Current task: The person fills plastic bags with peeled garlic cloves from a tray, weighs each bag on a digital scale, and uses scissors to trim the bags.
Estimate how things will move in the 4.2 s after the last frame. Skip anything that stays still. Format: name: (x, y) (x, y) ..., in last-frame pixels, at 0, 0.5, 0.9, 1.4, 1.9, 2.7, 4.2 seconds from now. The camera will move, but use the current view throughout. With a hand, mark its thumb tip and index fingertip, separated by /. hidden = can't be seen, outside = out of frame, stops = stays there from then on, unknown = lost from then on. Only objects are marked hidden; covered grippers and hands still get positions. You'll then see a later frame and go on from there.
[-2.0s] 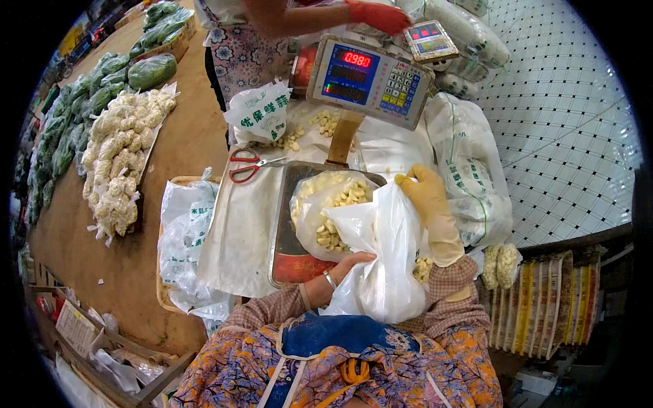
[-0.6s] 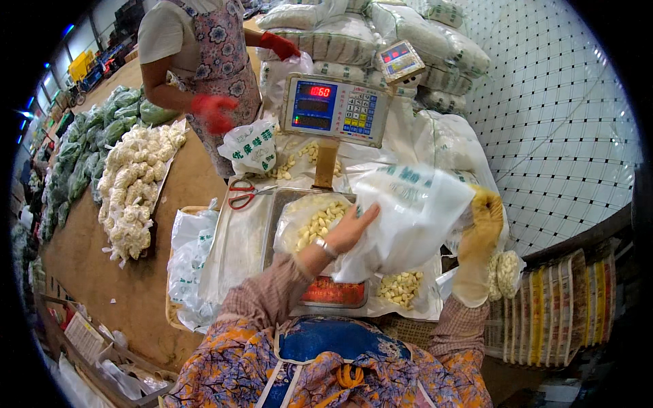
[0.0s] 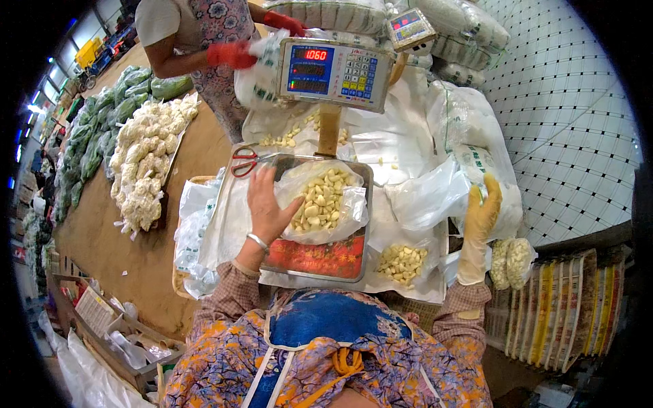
clear bag of peeled garlic: (321, 201) (316, 203) (313, 205) (323, 201) (321, 204) (290, 237) (306, 226)
left hand: (297, 193)/(280, 171) (261, 186)/(271, 176) (266, 191)/(271, 183) (279, 191)/(278, 183) (282, 197)/(275, 191) (323, 241)/(327, 218) (275, 222)/(276, 220)
right hand: (477, 187)/(487, 178) (297, 216)/(297, 194) (324, 184)/(321, 179) (401, 254)/(401, 247) (397, 243)/(407, 218) (295, 229)/(289, 219) (348, 203)/(359, 203)

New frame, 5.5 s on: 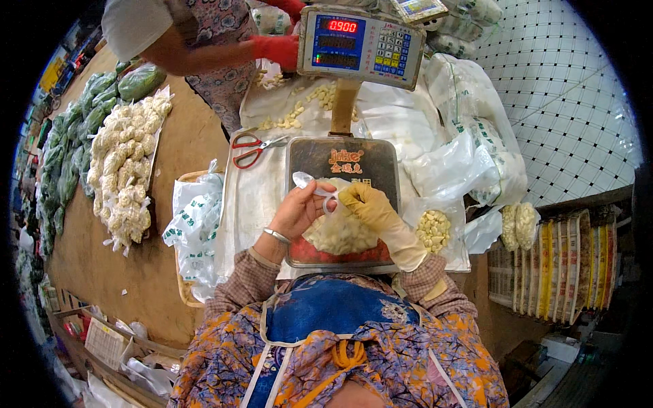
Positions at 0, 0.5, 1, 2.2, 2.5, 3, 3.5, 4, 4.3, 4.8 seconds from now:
clear bag of peeled garlic: (340, 224) (345, 224) (362, 216) (450, 289) (489, 278) hidden hidden hidden hidden hidden
left hand: (311, 179)/(329, 190) (342, 211)/(343, 205) (305, 210)/(309, 207) (446, 267)/(445, 265) (442, 272)/(441, 268) (431, 262)/(431, 256) (399, 211)/(397, 207) (408, 217)/(401, 204) (414, 255)/(418, 248) (409, 248)/(408, 244)
right hand: (343, 196)/(347, 198) (340, 187)/(333, 190) (334, 206)/(331, 195) (446, 292)/(443, 295) (472, 228)/(475, 229) (469, 228)/(474, 222) (440, 242)/(438, 247) (438, 230)/(435, 231) (442, 229)/(439, 229) (417, 253)/(423, 242)

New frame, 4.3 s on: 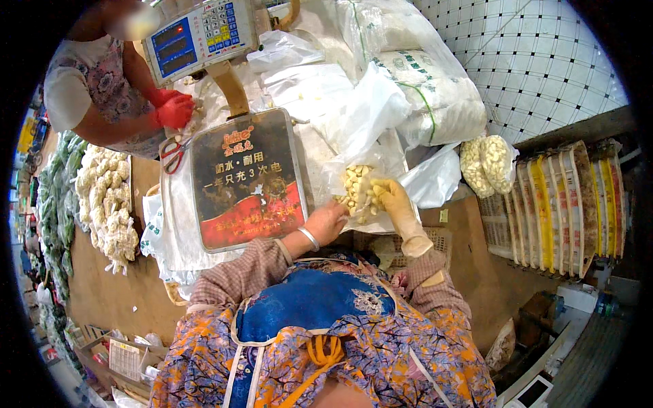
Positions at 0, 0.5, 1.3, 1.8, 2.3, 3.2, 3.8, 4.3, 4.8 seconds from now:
clear bag of peeled garlic: (359, 190) (360, 188) (361, 190) (363, 191) (299, 172) (224, 186) (214, 182) (195, 186) (190, 179)
left hand: (342, 222)/(347, 212) (348, 213)/(348, 209) (357, 234)/(364, 232) (328, 182)/(319, 166) (222, 150)/(225, 147) (223, 190)/(222, 184) (237, 182)/(224, 201) (198, 173)/(206, 172) (182, 198)/(178, 193)
right hand: (377, 187)/(375, 187) (359, 218)/(366, 204) (369, 184)/(372, 172) (400, 211)/(400, 204) (380, 163)/(372, 146) (378, 197)/(378, 193) (236, 177)/(230, 166) (299, 173)/(289, 129) (338, 135)/(342, 125)

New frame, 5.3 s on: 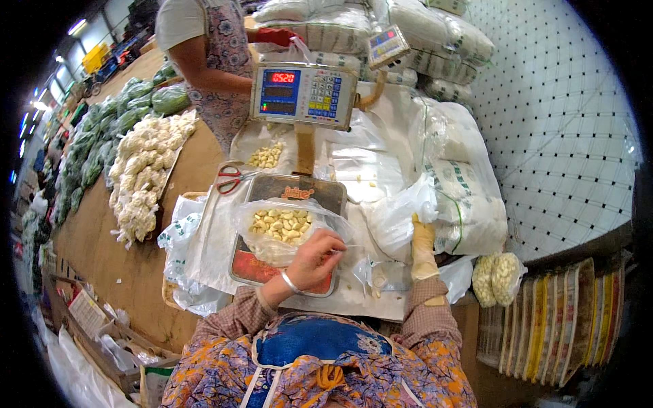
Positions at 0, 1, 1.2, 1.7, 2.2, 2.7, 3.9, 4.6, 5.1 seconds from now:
white plastic bag with green print: (406, 214) (291, 242) (294, 249) (299, 255) (295, 253) (302, 252) (277, 222) (268, 189) (255, 186)
clear bag of peeled garlic: (281, 228) (281, 228) (281, 228) (234, 237) (233, 239) (245, 235) (222, 256) (252, 254) (248, 256)
left hand: (337, 256)/(339, 248) (257, 199)/(262, 201) (264, 207)/(267, 202) (258, 279)/(252, 273) (266, 296)/(267, 275) (285, 289)/(271, 266) (216, 202)/(226, 188) (219, 205)/(225, 189) (225, 204)/(220, 195)
right hand: (411, 215)/(420, 208) (291, 229)/(285, 224) (288, 223)/(292, 218) (314, 220)/(315, 216) (305, 219)/(307, 212) (329, 286)/(340, 245) (321, 203)/(312, 185) (285, 128)/(300, 127) (264, 140)/(276, 129)

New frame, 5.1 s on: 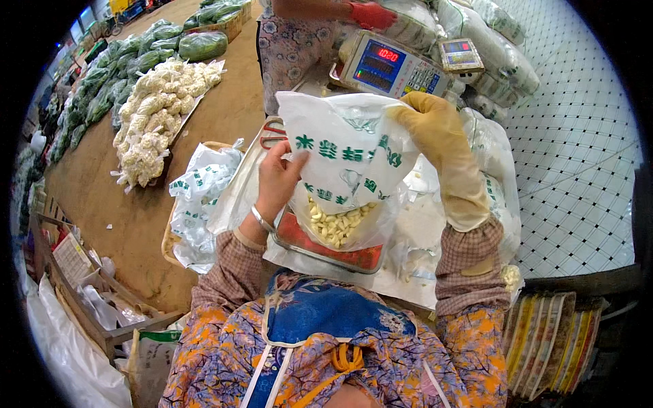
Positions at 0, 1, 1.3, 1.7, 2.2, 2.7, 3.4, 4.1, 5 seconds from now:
white plastic bag with green print: (345, 148) (325, 143) (306, 135) (303, 125) (310, 122) (253, 107) (203, 190) (237, 208) (237, 208)
clear bag of peeled garlic: (341, 219) (339, 220) (336, 209) (336, 209) (336, 209) (336, 209) (336, 209) (338, 195) (336, 198)
left hand: (307, 158)/(300, 147) (279, 155)/(285, 153) (267, 153)/(274, 152) (258, 153)/(265, 149) (259, 148)/(269, 144) (208, 150)/(215, 144) (190, 223)/(194, 223) (302, 189)/(296, 184) (374, 283)/(375, 277)
right hand: (395, 109)/(397, 102) (375, 202)/(379, 192) (369, 176)/(370, 168) (383, 165)/(386, 154) (390, 167)/(394, 155) (407, 161)/(413, 137) (409, 183)/(423, 158) (329, 201)/(341, 173) (446, 265)/(455, 265)

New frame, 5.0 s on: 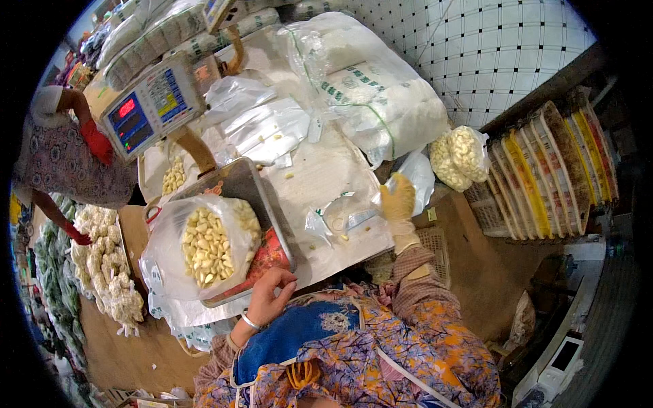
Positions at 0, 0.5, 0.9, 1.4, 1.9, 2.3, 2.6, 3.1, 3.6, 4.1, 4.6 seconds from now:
empty clear plastic bag: (416, 175) (402, 182) (416, 166) (378, 192) (347, 178) (294, 218) (287, 178) (337, 174) (325, 181) (319, 177) (315, 189)
small plastic scrap with green print: (337, 217) (337, 217) (337, 204) (125, 291) hidden hidden hidden hidden hidden hidden hidden
left hand: (294, 286)/(291, 280) (348, 236)/(346, 213) (335, 220)/(332, 219) (138, 291)/(139, 295) (142, 290)/(146, 289) (289, 209)/(303, 207) (268, 200)/(290, 183) (275, 203)/(269, 196) (259, 204)/(249, 202) (271, 162)/(272, 156) (320, 212)/(305, 188)
right hand: (380, 188)/(390, 179) (405, 185)/(410, 184) (436, 162)/(437, 154) (380, 155)/(377, 155) (364, 152)/(364, 142) (299, 230)/(292, 206) (341, 211)/(323, 213) (357, 160)/(356, 164) (395, 152)/(403, 159) (376, 155)/(371, 143) (347, 168)/(349, 132)

